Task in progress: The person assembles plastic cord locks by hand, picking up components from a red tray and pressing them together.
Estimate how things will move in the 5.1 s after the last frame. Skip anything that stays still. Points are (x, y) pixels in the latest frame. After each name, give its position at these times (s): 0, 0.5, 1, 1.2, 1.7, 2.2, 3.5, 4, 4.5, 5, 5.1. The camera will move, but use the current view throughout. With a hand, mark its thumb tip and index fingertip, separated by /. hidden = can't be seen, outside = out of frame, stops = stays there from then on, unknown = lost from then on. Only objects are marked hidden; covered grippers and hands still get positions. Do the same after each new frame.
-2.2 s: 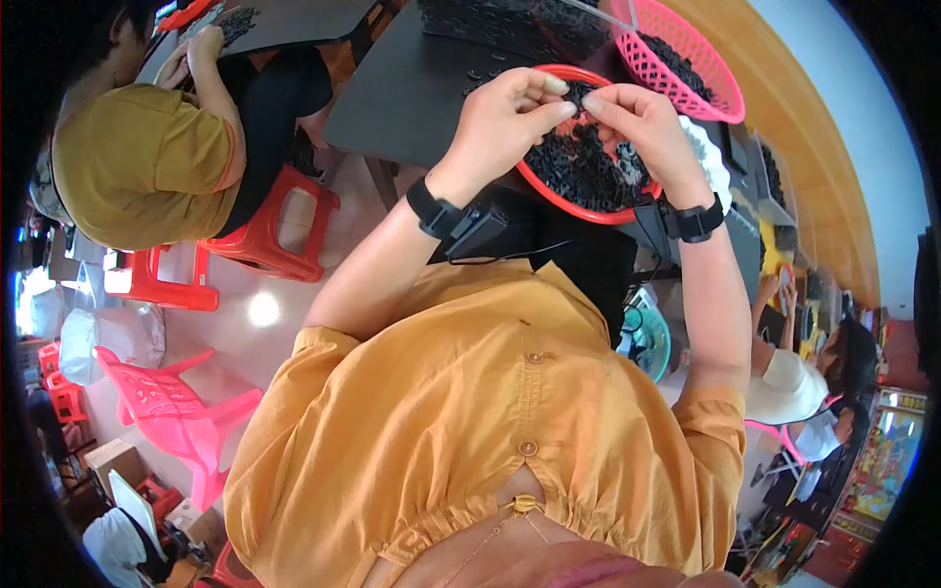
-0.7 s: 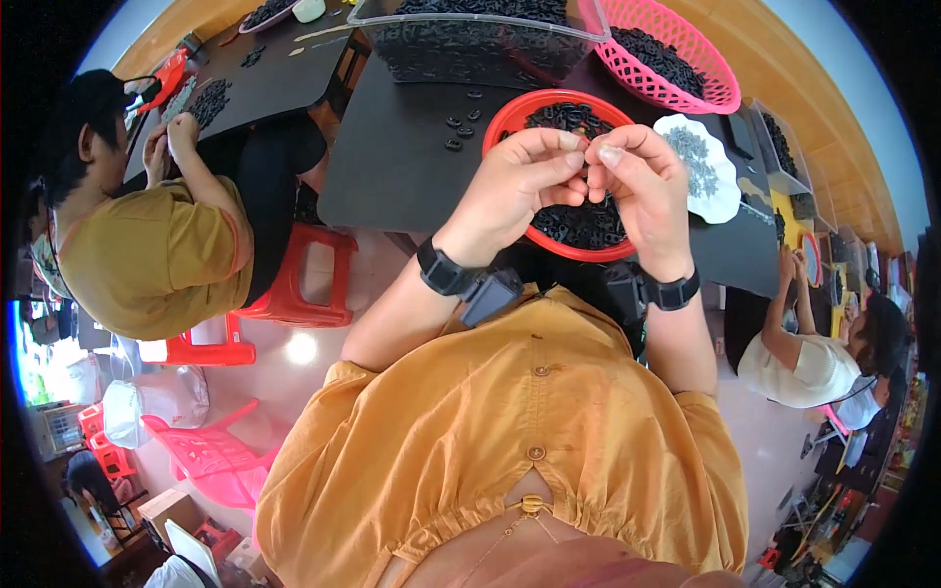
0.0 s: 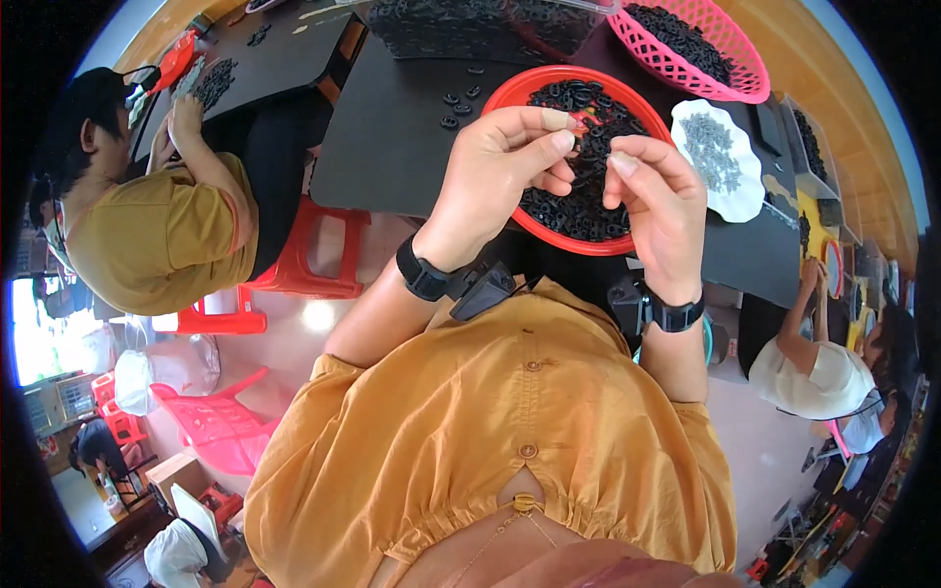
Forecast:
black cord lock plunger: (609, 156) (601, 160) (604, 159) (599, 157) (601, 164) (601, 175) (635, 167) (620, 152) (596, 143) (599, 155) (600, 157)
left hand: (565, 136)/(573, 126) (586, 145)/(589, 128) (585, 152)/(586, 130) (583, 150)/(581, 127) (585, 161)/(590, 137) (572, 149)/(577, 127) (574, 113)/(575, 107) (586, 151)/(594, 136) (582, 150)/(585, 132) (529, 129)/(536, 116) (529, 134)/(538, 124)
right hand: (627, 161)/(615, 142) (609, 173)/(616, 153) (603, 174)/(617, 151) (599, 174)/(615, 149) (603, 178)/(611, 152) (605, 184)/(597, 168) (643, 173)/(635, 162) (636, 156)/(628, 142) (605, 150)/(601, 134) (565, 190)/(569, 190) (568, 194)/(571, 191)

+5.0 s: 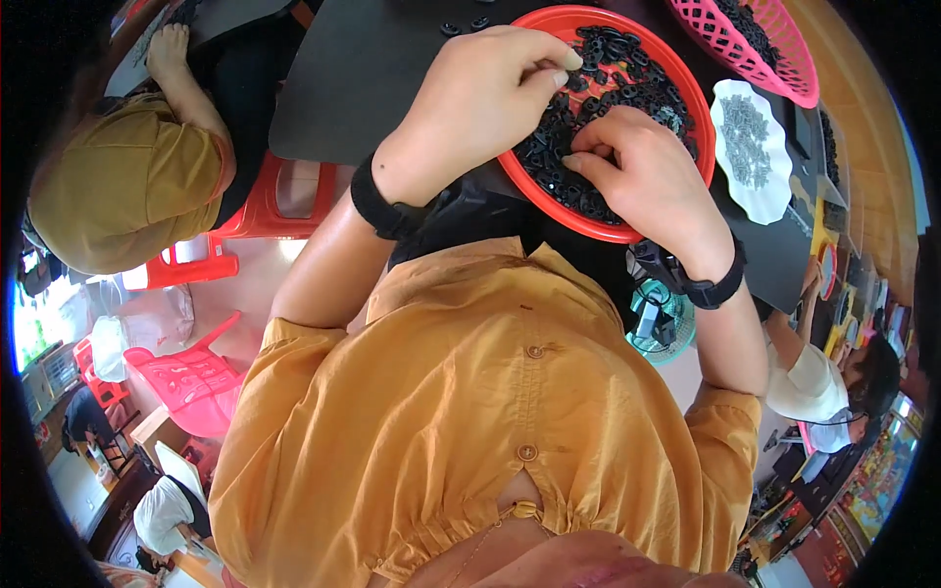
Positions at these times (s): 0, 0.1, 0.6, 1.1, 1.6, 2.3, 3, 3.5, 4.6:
black cord lock plunger: (638, 123) (637, 126) (636, 137) (655, 136) (686, 135) (686, 119) (667, 126) (724, 77) (700, 135)
black oval cord lock housing: hidden hidden hidden (644, 156) (670, 124) (673, 107) (657, 108) hidden hidden
left hand: (554, 76)/(564, 62) (554, 83)/(567, 71) (561, 126)/(568, 119) (640, 154)/(651, 146) (645, 115)/(660, 123) (653, 108)/(668, 111) (642, 98)/(654, 102) outside (617, 97)/(623, 83)
right hand: (588, 154)/(590, 153) (590, 159)/(592, 155) (633, 148)/(631, 147) (660, 142)/(663, 130) (690, 157)/(702, 145) (694, 133)/(703, 121) (709, 139)/(689, 103) (722, 84)/(717, 65) (703, 144)/(701, 128)

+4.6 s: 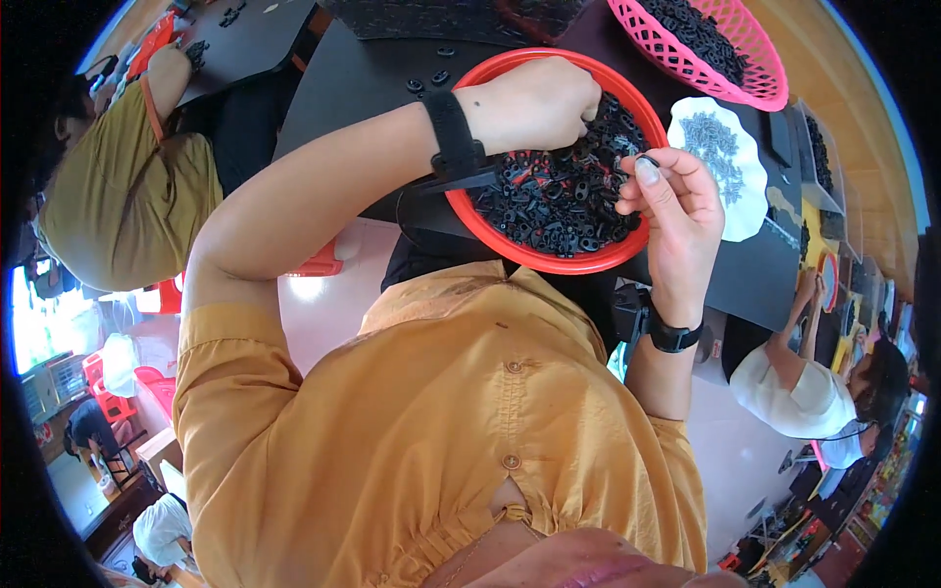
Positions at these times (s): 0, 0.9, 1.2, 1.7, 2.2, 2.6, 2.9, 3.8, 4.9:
black cord lock plunger: (647, 159) (586, 129) (568, 129) (559, 130) (552, 129) (545, 126) (548, 130) (593, 133) (556, 145)
black oval cord lock housing: hidden (563, 140) (555, 140) (551, 141) (544, 140) (537, 141) (537, 145) hidden (544, 158)
left hand: (576, 132)/(582, 118) (550, 149)/(557, 134) (543, 152)/(545, 126) (541, 153)/(540, 128) (531, 152)/(529, 126) (525, 151)/(522, 127) (523, 156)/(517, 132) (509, 169)/(514, 167) (526, 168)/(522, 148)
right hand: (649, 167)/(649, 152) (600, 135)/(593, 122) (582, 133)/(581, 120) (573, 132)/(573, 123) (563, 135)/(564, 120) (556, 134)/(558, 117) (554, 138)/(560, 114) (603, 144)/(610, 121) (563, 154)/(565, 133)

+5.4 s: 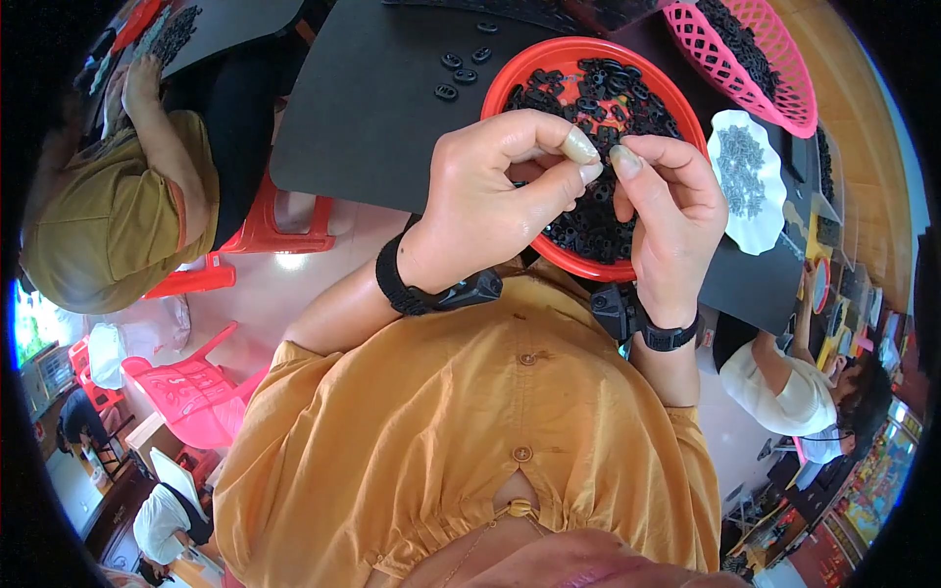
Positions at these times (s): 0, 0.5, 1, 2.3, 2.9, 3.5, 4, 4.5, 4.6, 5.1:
black oval cord lock housing: (603, 163) (602, 158) (600, 162) hidden (588, 159) (603, 181) (607, 209) hidden hidden hidden
right hand: (622, 157)/(626, 139) (625, 156)/(626, 138) (624, 157)/(628, 142) (618, 162)/(619, 149) (614, 165)/(610, 150) (596, 202)/(613, 152) (601, 212)/(617, 183) (770, 86)/(783, 64) (762, 84)/(771, 62) (661, 119)/(654, 106)

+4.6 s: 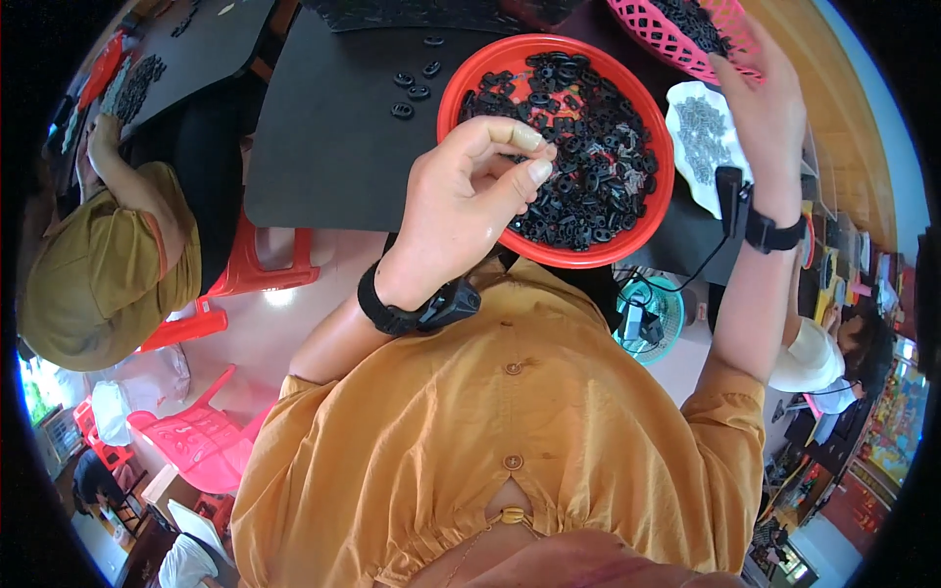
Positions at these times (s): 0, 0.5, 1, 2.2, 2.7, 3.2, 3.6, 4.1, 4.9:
left hand: (533, 165)/(530, 146) (530, 168)/(528, 152) (548, 184)/(552, 155) unknown
right hand: (705, 48)/(712, 25) (613, 101)/(604, 90) (556, 205)/(556, 172) (656, 187)/(655, 169) (635, 174)/(634, 156) (626, 129)/(613, 117) (638, 123)/(623, 110) (597, 103)/(596, 101) (595, 137)/(591, 130)

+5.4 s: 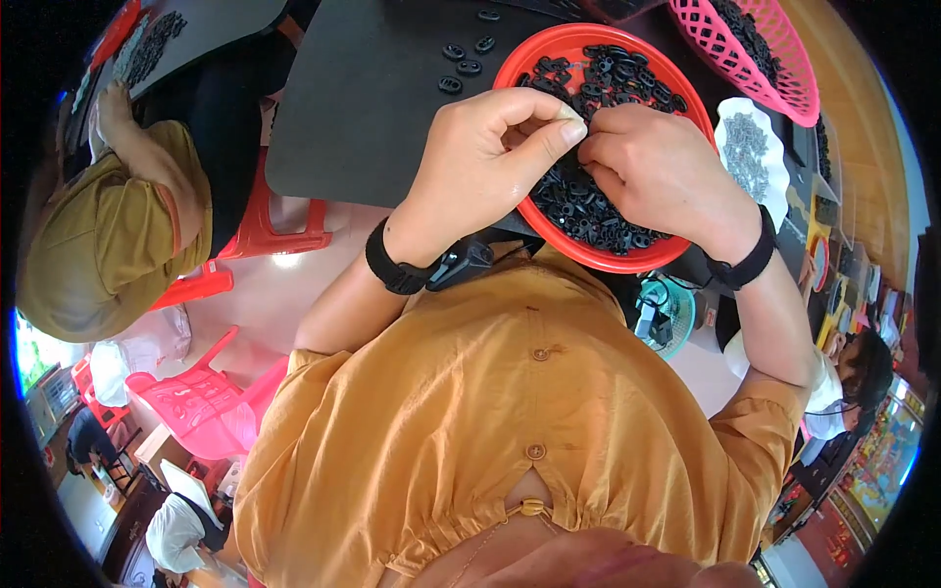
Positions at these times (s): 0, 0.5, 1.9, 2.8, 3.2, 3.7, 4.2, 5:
black cord lock plunger: hidden hidden (635, 156) (648, 149) (640, 150) (665, 160) (710, 173) (701, 158)
black oval cord lock housing: hidden hidden hidden hidden hidden hidden (634, 64) (677, 151)
left hand: (571, 131)/(569, 117) (570, 131)/(569, 117) (614, 159)/(612, 149) (620, 152)/(622, 147) (615, 149)/(617, 149) (601, 122)/(601, 111) (607, 62)/(605, 55) (672, 138)/(675, 124)
right hand: (605, 162)/(608, 161) (601, 160)/(604, 152) (647, 161)/(633, 172) (670, 165)/(657, 134) (649, 166)/(646, 138) (660, 167)/(656, 147) (711, 185)/(703, 161) (714, 172)/(699, 146)

